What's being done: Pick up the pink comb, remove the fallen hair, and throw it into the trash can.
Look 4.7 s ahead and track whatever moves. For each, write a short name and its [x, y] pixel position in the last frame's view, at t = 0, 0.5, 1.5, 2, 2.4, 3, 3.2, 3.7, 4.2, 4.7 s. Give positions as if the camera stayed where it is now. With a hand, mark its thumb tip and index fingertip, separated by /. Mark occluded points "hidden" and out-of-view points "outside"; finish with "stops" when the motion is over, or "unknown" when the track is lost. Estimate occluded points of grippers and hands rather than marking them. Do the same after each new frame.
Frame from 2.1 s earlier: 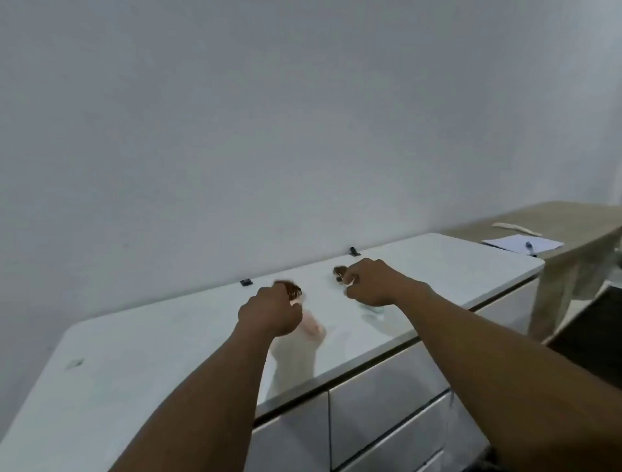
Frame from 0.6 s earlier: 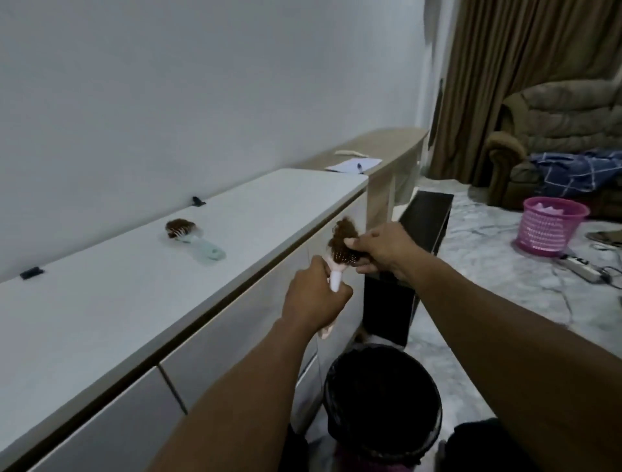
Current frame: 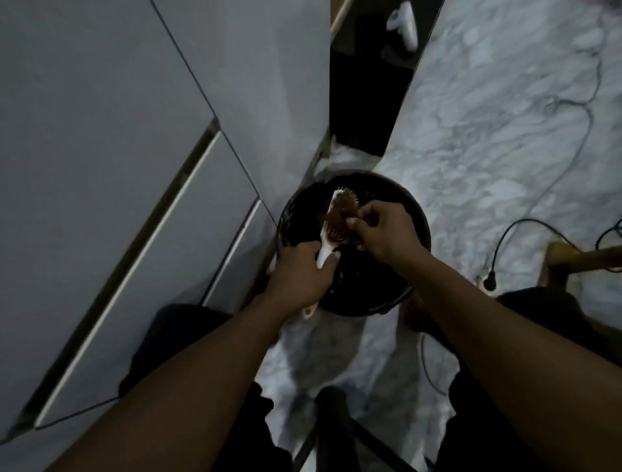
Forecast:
pink hairbrush: [325, 250] [322, 255] [343, 250] [340, 244] [338, 245] [330, 241] [338, 246] [333, 239] stops
left hand: [337, 251]/[328, 270] [330, 249]/[324, 265] [351, 244]/[341, 254] [348, 237]/[338, 250] [346, 237]/[336, 251] [339, 235]/[331, 249] [346, 240]/[339, 253] [342, 233]/[332, 249] stops
right hand: [350, 219]/[358, 225] [355, 210]/[359, 210] [345, 203]/[352, 197] [364, 194]/[362, 203] [365, 195]/[363, 201] [350, 210]/[364, 190] [338, 223]/[344, 195] [358, 196]/[360, 200] [336, 221]/[340, 217] [331, 206]/[342, 196]

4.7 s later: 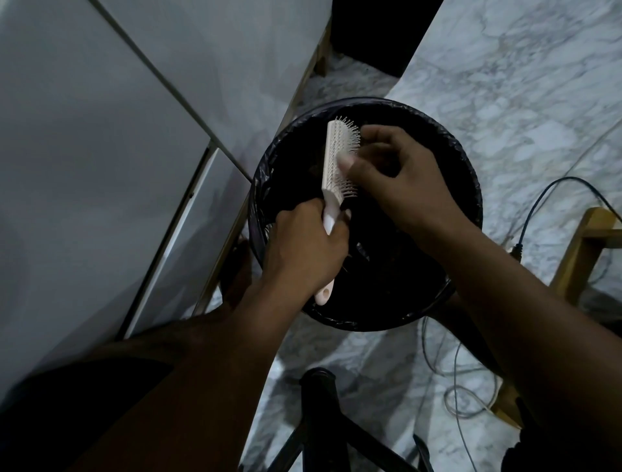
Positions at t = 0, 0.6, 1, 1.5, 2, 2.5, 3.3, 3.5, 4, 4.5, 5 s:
pink hairbrush: [331, 210] [340, 214] [343, 213] [345, 211] [335, 215] [323, 205] [345, 215] [340, 215] [315, 203] [337, 212] [327, 206]
left hand: [347, 207]/[333, 232] [356, 212]/[335, 239] [360, 211]/[342, 240] [363, 208]/[336, 241] [351, 211]/[330, 241] [341, 205]/[320, 227] [361, 216]/[338, 229] [356, 214]/[334, 228] [332, 199]/[314, 224] [355, 209]/[339, 230] [344, 202]/[327, 227]
right hand: [339, 160]/[357, 138] [374, 161]/[370, 161] [353, 166]/[361, 164] [369, 167]/[370, 164] [394, 162]/[395, 162] [374, 188]/[377, 170] [397, 125]/[404, 179] [383, 127]/[391, 188] [404, 131]/[420, 167] [349, 162]/[347, 178] [375, 143]/[395, 189]

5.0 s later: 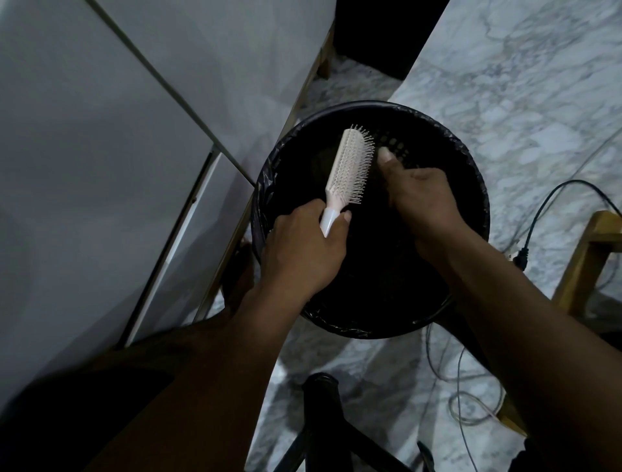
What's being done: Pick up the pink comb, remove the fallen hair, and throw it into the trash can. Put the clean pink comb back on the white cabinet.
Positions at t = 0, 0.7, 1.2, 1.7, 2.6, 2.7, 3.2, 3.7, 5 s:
pink hairbrush: [331, 212] [362, 235] [344, 234] [353, 243] [326, 240] [325, 230] hidden hidden hidden
left hand: [349, 208]/[331, 233] [378, 235]/[354, 264] [361, 232]/[342, 260] [368, 246]/[349, 266] [345, 241]/[323, 246] [349, 229]/[322, 240] unknown
right hand: [380, 148]/[401, 195] [410, 152]/[413, 179] [349, 200]/[373, 163] [390, 169]/[390, 194] [375, 193]/[380, 190] [384, 188]/[392, 189] unknown

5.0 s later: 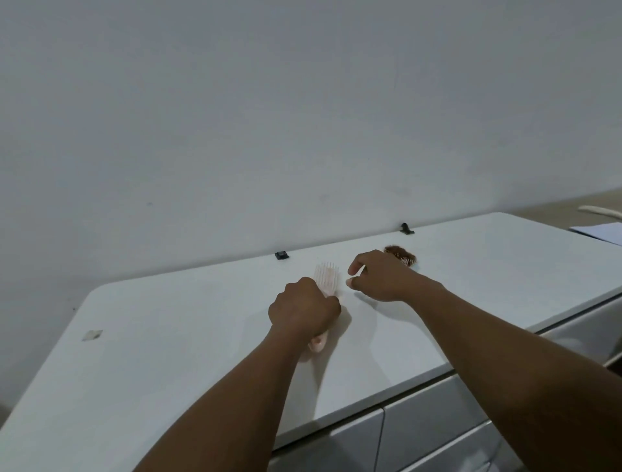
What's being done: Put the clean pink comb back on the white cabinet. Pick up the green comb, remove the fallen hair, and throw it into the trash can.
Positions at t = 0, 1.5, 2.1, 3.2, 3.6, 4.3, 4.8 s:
mint green hairbrush: hidden [415, 275] outside outside outside outside outside
brown hair clump: [399, 254] [421, 253] outside outside outside outside outside
left hand: [328, 296]/[313, 298] [437, 284]/[417, 284] outside outside outside outside outside
right hand: [348, 282]/[351, 276] [468, 279]/[472, 280] outside outside outside outside outside

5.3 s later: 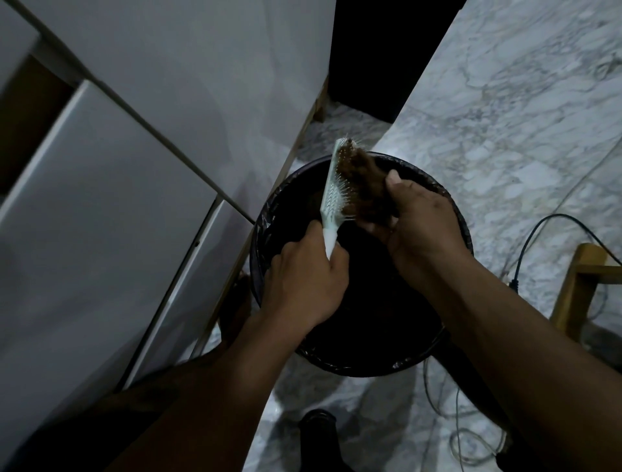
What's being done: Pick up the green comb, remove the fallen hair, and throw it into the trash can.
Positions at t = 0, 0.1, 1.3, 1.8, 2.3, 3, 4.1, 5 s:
mint green hairbrush: [329, 235] [331, 240] [352, 246] [338, 238] [336, 237] [339, 238] [313, 233] [340, 239]
brown hair clump: [364, 183] [362, 187] [392, 191] [390, 175] [392, 189] [394, 182] [396, 178] hidden
left hand: [342, 241]/[331, 247] [341, 245]/[330, 239] [359, 255]/[347, 253] [349, 246]/[338, 246] [347, 243]/[338, 258] [350, 245]/[339, 251] [326, 234]/[317, 244] [348, 244]/[340, 261]
right hand: [387, 173]/[370, 188] [374, 163]/[364, 183] [390, 165]/[394, 177] [352, 184]/[362, 171] [387, 172]/[379, 175] [363, 176]/[366, 173] [367, 184]/[367, 183] [359, 184]/[353, 206]

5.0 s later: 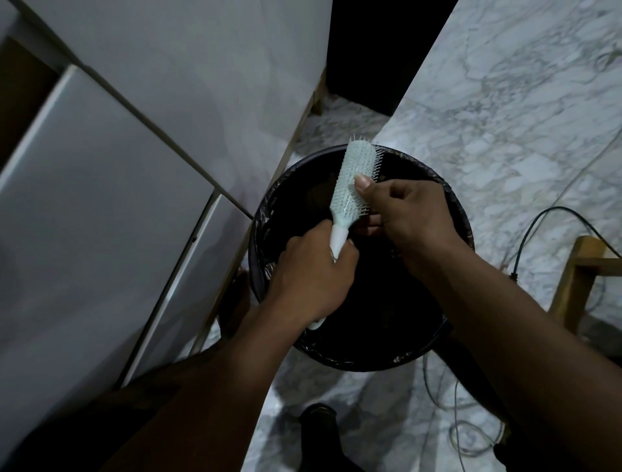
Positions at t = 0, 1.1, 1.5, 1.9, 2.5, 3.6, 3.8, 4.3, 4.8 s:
mint green hairbrush: [339, 234] [331, 231] [346, 233] [350, 239] [353, 241] [323, 246] [323, 247] [316, 248] [290, 282]
left hand: [348, 238]/[340, 256] [342, 234]/[335, 253] [357, 241]/[345, 260] [360, 244]/[348, 264] [364, 249]/[348, 269] [334, 250]/[326, 263] [334, 252]/[326, 264] [332, 248]/[321, 256] [352, 249]/[288, 362]
right hand: [358, 177]/[353, 200] [350, 171]/[374, 165] [361, 163]/[382, 157] [429, 146]/[411, 171] [363, 164]/[386, 150] [363, 190]/[370, 207] [356, 197]/[365, 206] [365, 191]/[368, 206] [477, 160]/[486, 183]

